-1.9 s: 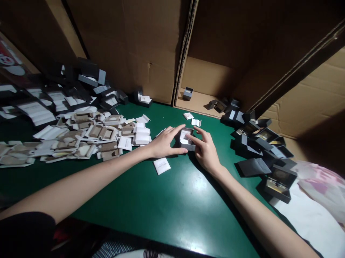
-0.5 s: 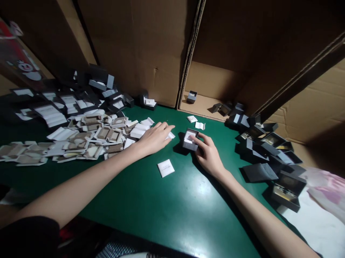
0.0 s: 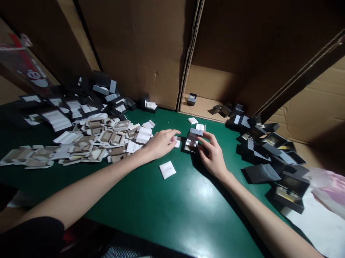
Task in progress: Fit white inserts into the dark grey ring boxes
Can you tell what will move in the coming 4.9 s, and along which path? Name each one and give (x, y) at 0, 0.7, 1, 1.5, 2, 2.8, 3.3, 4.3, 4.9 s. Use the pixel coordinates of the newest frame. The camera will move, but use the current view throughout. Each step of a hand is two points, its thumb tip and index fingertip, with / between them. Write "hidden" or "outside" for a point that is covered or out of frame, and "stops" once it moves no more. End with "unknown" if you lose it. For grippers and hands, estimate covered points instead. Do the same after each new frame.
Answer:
dark grey hinged ring box: (193, 141) (198, 144) (196, 144) (196, 143) (199, 142) (199, 142) (198, 143) (195, 147) (196, 148)
white folded ring insert: hidden hidden hidden hidden (151, 124) (151, 112) (152, 119) (156, 125) (176, 127)
left hand: (174, 140)/(181, 135) (137, 121)/(147, 120) (122, 120)/(130, 120) (145, 129)/(157, 119) (147, 129)/(152, 115) (156, 119)/(154, 105) (151, 124)/(153, 120) (155, 131)/(155, 131) (181, 130)/(179, 129)
right hand: (201, 146)/(195, 138) (206, 146)/(203, 141) (205, 146)/(201, 141) (204, 144)/(199, 142) (205, 144)/(200, 142) (206, 144)/(201, 141) (204, 144)/(199, 142) (199, 148)/(196, 147) (198, 163)/(191, 158)

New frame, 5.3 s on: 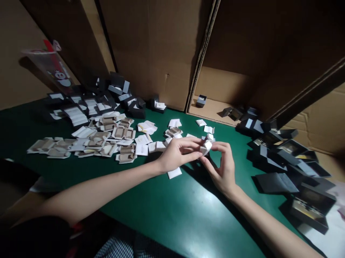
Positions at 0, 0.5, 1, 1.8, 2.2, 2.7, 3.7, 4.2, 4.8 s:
dark grey hinged ring box: (205, 152) (205, 152) (205, 152) (205, 152) (198, 147) (200, 149) stops
white folded ring insert: (206, 147) (205, 149) (206, 146) (193, 151) (192, 154) (193, 153) (195, 154) (195, 155) (196, 156)
left hand: (203, 156)/(207, 153) (198, 155)/(205, 158) (194, 160)/(200, 157) (191, 153)/(193, 149) (193, 157)/(193, 154) (192, 156)/(195, 154) (194, 156)/(195, 156) stops
right hand: (204, 157)/(210, 150) (207, 158)/(214, 151) (209, 153)/(211, 149) (203, 155)/(199, 150) (203, 155)/(200, 154) (203, 156)/(199, 154) (203, 155)/(204, 157) (203, 157)/(203, 159) (200, 164)/(203, 160)

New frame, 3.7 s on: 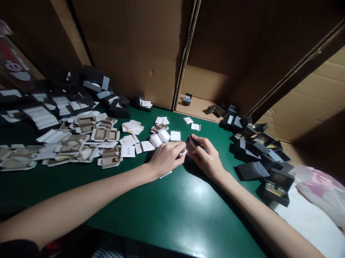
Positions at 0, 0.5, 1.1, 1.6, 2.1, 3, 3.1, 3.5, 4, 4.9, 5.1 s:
dark grey hinged ring box: (190, 146) (190, 147) (189, 148) (188, 149) (186, 151) (183, 151) (183, 151) (184, 151) (185, 153) (181, 152) (182, 152)
left hand: (183, 154)/(183, 155) (183, 154)/(183, 156) (185, 153)/(184, 154) (187, 158)/(184, 155) (181, 160)/(183, 159) (183, 158)/(186, 158) (183, 158)/(185, 158) (183, 158)/(183, 158) (179, 157)/(183, 156) (176, 151)/(177, 152) (176, 151)/(177, 152)
right hand: (191, 152)/(192, 154) (191, 155)/(191, 157) (188, 161)/(191, 158) (187, 162)/(188, 157) (188, 163)/(188, 160) (187, 162)/(188, 161) (187, 162)/(188, 161) (187, 162)/(190, 162) (190, 162)/(191, 163) (188, 162)/(187, 159) (187, 161)/(187, 158)

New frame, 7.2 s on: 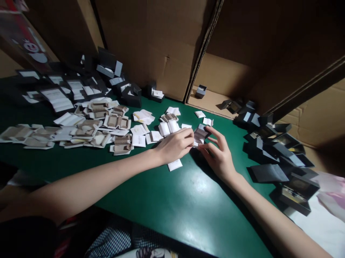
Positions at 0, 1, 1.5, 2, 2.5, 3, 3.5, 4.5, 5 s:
dark grey hinged ring box: (199, 136) (197, 135) (198, 133) (197, 136) (194, 131) (195, 131) (195, 132) (200, 135) (201, 135)
white folded ring insert: (196, 143) (197, 141) (197, 140) (196, 142) (188, 137) (188, 136) (189, 136) (189, 137) (190, 139)
left hand: (191, 144)/(191, 149) (187, 146)/(192, 149) (184, 142)/(193, 146) (184, 142)/(191, 146) (188, 143)/(186, 143) (187, 137)/(187, 135) (186, 136)/(188, 135) (190, 143)/(193, 134) (191, 144)/(193, 136)
right hand: (203, 148)/(200, 149) (213, 144)/(210, 134) unknown

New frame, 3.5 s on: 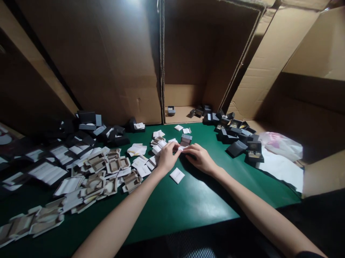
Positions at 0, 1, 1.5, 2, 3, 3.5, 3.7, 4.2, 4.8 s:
dark grey hinged ring box: (184, 144) (188, 146) (189, 146) (190, 147) (191, 148) (191, 148) (192, 148) (153, 119) (106, 123)
white folded ring insert: (181, 148) (182, 150) (182, 151) (182, 149) (185, 152) (185, 153) (185, 153) (148, 121) hidden
left hand: (179, 150)/(180, 149) (184, 154)/(183, 146) (185, 154)/(184, 147) (183, 154)/(184, 146) (186, 157)/(187, 151) (188, 157)/(187, 154) (187, 159)/(187, 151) (147, 126)/(146, 117) (113, 126)/(109, 117)
right hand: (187, 156)/(182, 154) (190, 148)/(190, 138) (188, 146)/(187, 141) (188, 145)/(190, 141) (189, 147)/(190, 142) (189, 147)/(190, 142) (189, 150)/(189, 141) (192, 147)/(189, 138) (186, 155)/(184, 155)

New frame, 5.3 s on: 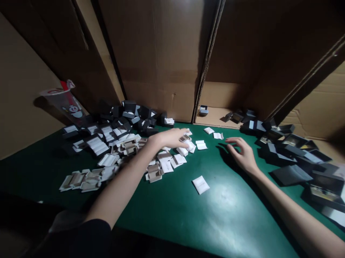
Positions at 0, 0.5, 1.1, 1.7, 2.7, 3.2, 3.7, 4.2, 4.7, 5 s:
dark grey hinged ring box: (249, 127) (248, 127) (244, 129) (217, 139) (219, 139) stops
white folded ring insert: (189, 146) (195, 144) (196, 144) (193, 146) (194, 145) (199, 149) (201, 150) (203, 145) (199, 145) (201, 148)
left hand: (187, 145)/(189, 132) (202, 155)/(202, 143) (196, 149)/(201, 138) (194, 144)/(196, 142) (200, 149)/(200, 139) (202, 154)/(206, 142) (203, 154)/(209, 143) (202, 151)/(208, 139) (200, 151)/(206, 138) (199, 152)/(209, 141)
right hand: (230, 145)/(227, 144) (244, 137)/(251, 125) (243, 137)/(246, 128) (215, 145)/(212, 140) (219, 142)/(216, 138) (206, 151)/(206, 150) (206, 150)/(208, 148) (212, 145)/(212, 145) (207, 147)/(206, 145) (202, 152)/(203, 147)

